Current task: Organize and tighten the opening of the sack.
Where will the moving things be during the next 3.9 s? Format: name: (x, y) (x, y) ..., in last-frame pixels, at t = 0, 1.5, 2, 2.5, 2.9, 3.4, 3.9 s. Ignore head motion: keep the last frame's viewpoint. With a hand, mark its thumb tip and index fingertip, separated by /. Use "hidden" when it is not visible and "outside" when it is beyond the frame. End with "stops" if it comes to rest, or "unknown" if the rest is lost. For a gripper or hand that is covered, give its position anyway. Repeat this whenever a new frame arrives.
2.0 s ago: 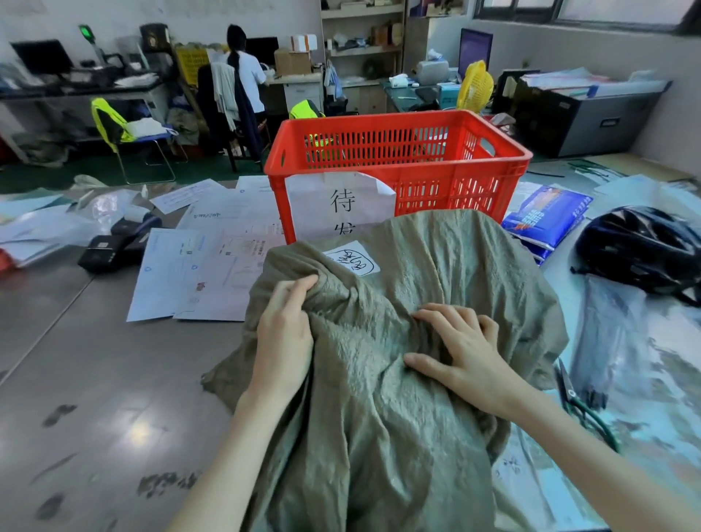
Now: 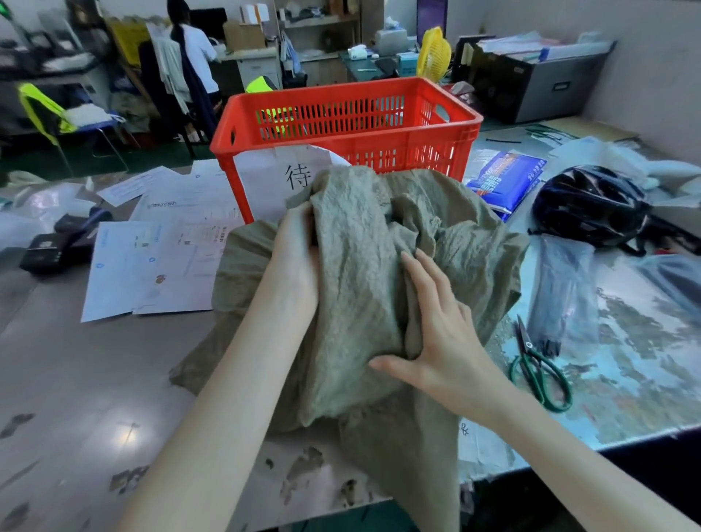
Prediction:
green woven sack: (361, 307) (373, 284) (383, 304) (378, 313) (375, 315) (375, 316) (365, 319)
right hand: (365, 358)/(399, 249) (470, 243)/(464, 203) (451, 237)/(445, 228) (369, 302)/(384, 285) (370, 328)/(365, 326) (378, 338)/(364, 333) (389, 335)/(383, 309)

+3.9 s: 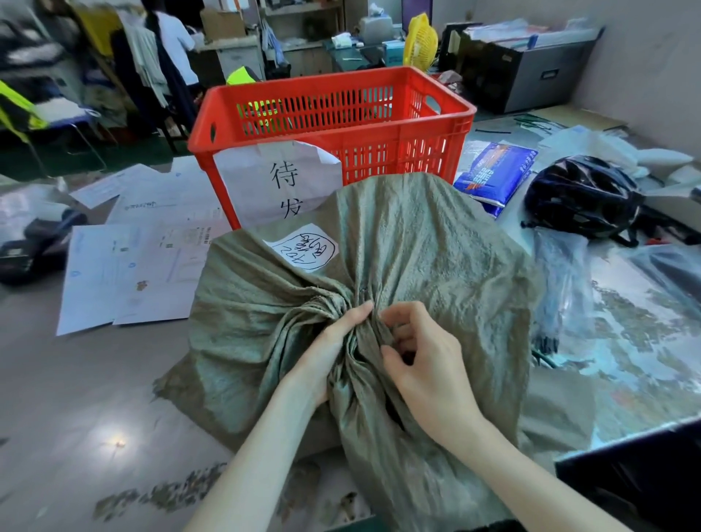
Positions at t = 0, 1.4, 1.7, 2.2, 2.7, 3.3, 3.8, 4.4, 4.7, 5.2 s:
left hand: (373, 309)/(401, 330) (381, 335)/(396, 344) (384, 336)/(399, 337) (377, 334)/(399, 338) (378, 347)/(395, 352) (374, 335)/(395, 333) (383, 358)/(396, 344) (389, 360)/(404, 349) (399, 367)/(401, 341) (390, 351)/(389, 363)
right hand: (388, 347)/(381, 320) (408, 343)/(410, 343) (382, 335)/(374, 319) (377, 367)/(375, 303) (449, 363)/(440, 310) (380, 371)/(381, 290) (375, 378)/(380, 293) (362, 402)/(393, 320) (347, 401)/(386, 314) (403, 361)/(402, 333)

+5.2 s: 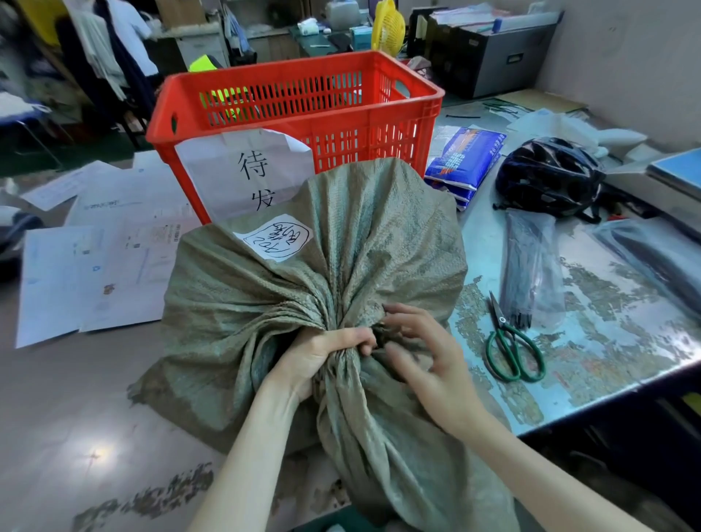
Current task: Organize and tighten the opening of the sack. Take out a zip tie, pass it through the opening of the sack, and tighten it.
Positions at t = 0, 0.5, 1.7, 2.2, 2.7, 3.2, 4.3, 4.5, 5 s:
green-handled scissors: (509, 343) (497, 347) (473, 340) stops
clear plastic bag of zip ties: (531, 270) (531, 270) (531, 270) (531, 270) (529, 263) (520, 257) stops
black zip tie: hidden hidden hidden hidden hidden (488, 301) (496, 267) (496, 266) (436, 262)
left hand: (370, 336)/(369, 348) (370, 330)/(358, 349) (370, 324)/(359, 341) stops
right hand: (383, 345)/(380, 317) (498, 319)/(494, 315) (512, 315)/(514, 317) (518, 333)/(518, 340) (500, 336)/(505, 335) (485, 319)/(492, 326) (498, 254)/(483, 240) (495, 230)/(484, 224) (435, 268)/(436, 259)

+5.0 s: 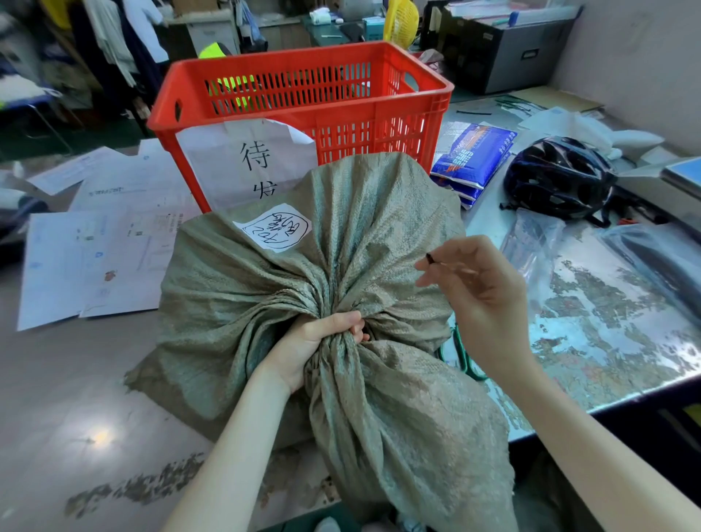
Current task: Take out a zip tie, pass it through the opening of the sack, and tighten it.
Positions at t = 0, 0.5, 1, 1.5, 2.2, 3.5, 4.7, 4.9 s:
green woven sack: (329, 310) (327, 310) (328, 311) (327, 308) (328, 310) (327, 325) stops
black zip tie: (434, 262) (425, 268) (395, 295) (364, 305) (475, 316) (507, 320) (491, 328) (392, 319)
left hand: (365, 322)/(355, 335) (363, 320)/(353, 334) (363, 319)/(356, 329) (360, 315)/(361, 326) (360, 328)/(363, 331) (323, 330)/(345, 320) (314, 330)/(321, 310) (309, 332)/(322, 314)
right hand: (433, 268)/(434, 259) (421, 280)/(414, 267) (400, 295)/(389, 293) (364, 304)/(365, 313) (357, 331)/(369, 331) (400, 313)/(403, 320) (379, 323)/(398, 336) (380, 325)/(397, 335)

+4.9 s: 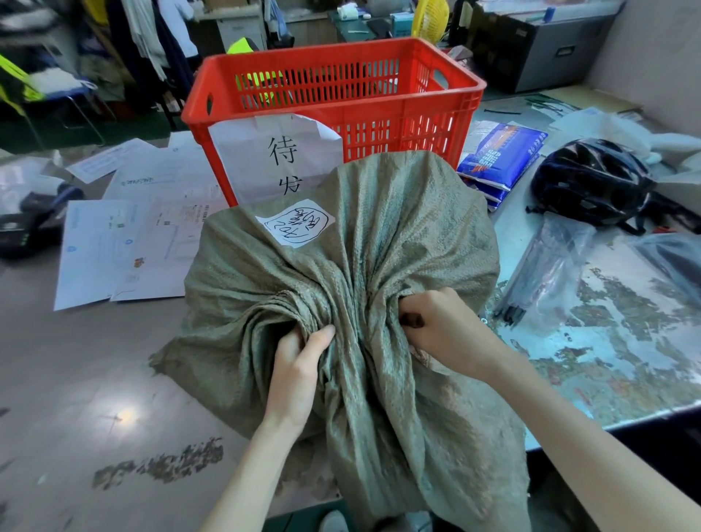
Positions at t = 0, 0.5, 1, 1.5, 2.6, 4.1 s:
black zip tie: (414, 319) (431, 318) (436, 312) (257, 344) (249, 322) (318, 217)
left hand: (332, 327)/(345, 310) (275, 338)/(300, 328) (254, 318)/(256, 306) (279, 336)/(247, 321) (262, 320)/(268, 311) (319, 236)/(327, 244)
right hand: (402, 324)/(420, 335) (431, 322)/(434, 323) (431, 318)/(423, 319) (422, 320)/(427, 330) (443, 322)/(435, 328) (392, 227)/(400, 240)

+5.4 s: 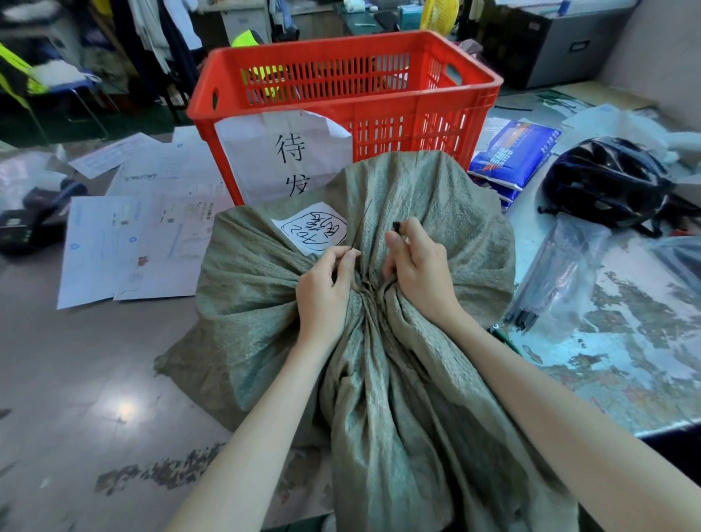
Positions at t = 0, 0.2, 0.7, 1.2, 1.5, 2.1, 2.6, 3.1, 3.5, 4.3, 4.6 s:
black zip tie: (395, 228) (335, 231) (363, 215) (374, 243) (373, 247) (380, 245) (374, 248) (371, 253) (369, 257) (368, 258) (369, 251)
left hand: (351, 251)/(357, 254) (328, 244)/(342, 232) (356, 225)/(369, 232) (361, 252)/(365, 242) (369, 257)/(369, 248) (364, 258)/(367, 252) (360, 259)/(355, 259) (352, 257)/(352, 265) (358, 260)/(356, 265) stops
right hand: (391, 232)/(400, 243) (386, 228)/(396, 243) (398, 232)/(389, 247) (402, 235)/(391, 246) (400, 240)/(402, 246) (400, 243)/(398, 249) (388, 249)/(387, 256) (383, 256)/(380, 256) (375, 259)/(374, 260) (382, 248)/(385, 257) (383, 242)/(381, 241)

